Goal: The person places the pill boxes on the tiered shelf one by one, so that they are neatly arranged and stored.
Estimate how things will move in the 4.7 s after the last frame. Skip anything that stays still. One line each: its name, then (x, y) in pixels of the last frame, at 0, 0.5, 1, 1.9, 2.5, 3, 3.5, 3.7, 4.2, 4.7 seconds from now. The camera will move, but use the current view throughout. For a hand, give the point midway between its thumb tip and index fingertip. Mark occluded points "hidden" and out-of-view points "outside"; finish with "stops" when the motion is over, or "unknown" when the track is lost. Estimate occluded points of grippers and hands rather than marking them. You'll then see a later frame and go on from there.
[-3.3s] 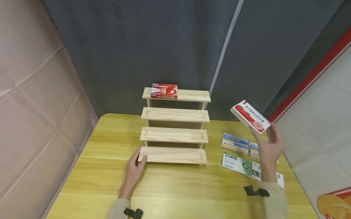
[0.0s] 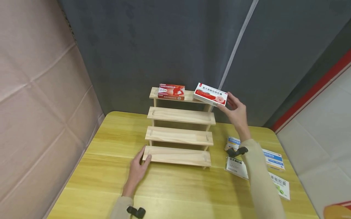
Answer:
white pill box with red stripe: (211, 95) (205, 93) (203, 94) stops
right hand: (224, 98) (218, 95) (215, 95) (217, 96) (229, 103) (239, 110) (243, 119) (245, 122) (248, 132) (251, 143)

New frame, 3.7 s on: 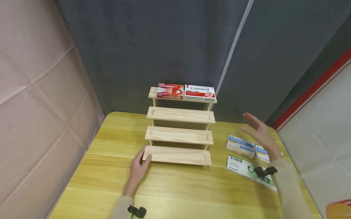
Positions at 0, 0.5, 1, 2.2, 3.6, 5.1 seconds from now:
white and green pill box with ring logo: (241, 167) (241, 167) (241, 167) (241, 167) (243, 166) (244, 155)
right hand: (245, 121) (248, 130) (251, 142) (252, 163) (251, 172) (255, 158)

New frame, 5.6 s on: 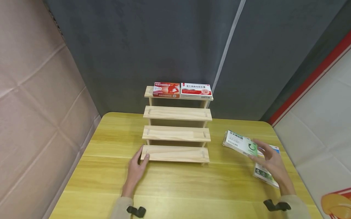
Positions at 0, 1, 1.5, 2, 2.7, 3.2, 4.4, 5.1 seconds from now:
white and green pill box with ring logo: (241, 144) (232, 135) (224, 129) (215, 125) (203, 120) (193, 117) (175, 114) (167, 114)
right hand: (253, 149) (244, 138) (236, 132) (227, 127) (214, 122) (204, 119) (185, 114) (176, 113)

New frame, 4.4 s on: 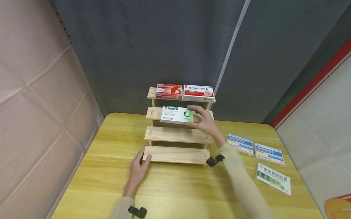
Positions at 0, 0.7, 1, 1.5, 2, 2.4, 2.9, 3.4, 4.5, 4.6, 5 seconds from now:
white and green pill box with ring logo: (177, 115) (170, 115) stops
right hand: (187, 115) (178, 114) (178, 113) (182, 114) (190, 118) (196, 119) (204, 121) (210, 124) (231, 134) (234, 135) (245, 139)

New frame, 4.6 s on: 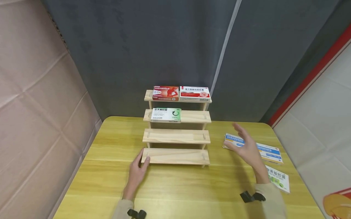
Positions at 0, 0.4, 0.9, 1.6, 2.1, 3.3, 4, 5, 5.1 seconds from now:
white pill box with row of green circles: (275, 178) (275, 178) (275, 178) (275, 178) (275, 178) (275, 178) (270, 173) (266, 170) (266, 171)
right hand: (230, 134) (241, 137) (250, 142) (261, 150) (268, 156) (274, 170) (276, 178) (281, 179) (282, 179)

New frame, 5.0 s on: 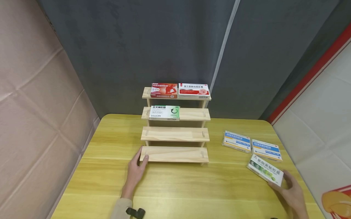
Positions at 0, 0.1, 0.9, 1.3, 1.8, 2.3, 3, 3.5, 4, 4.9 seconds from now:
white pill box with row of green circles: (266, 170) (266, 170) (270, 165) (271, 159) (269, 150) (266, 143) (256, 136) (249, 134) (241, 130) (227, 125)
right hand: (280, 177) (281, 176) (285, 175) (286, 170) (282, 160) (278, 153) (269, 145) (262, 142) (254, 137) (240, 129)

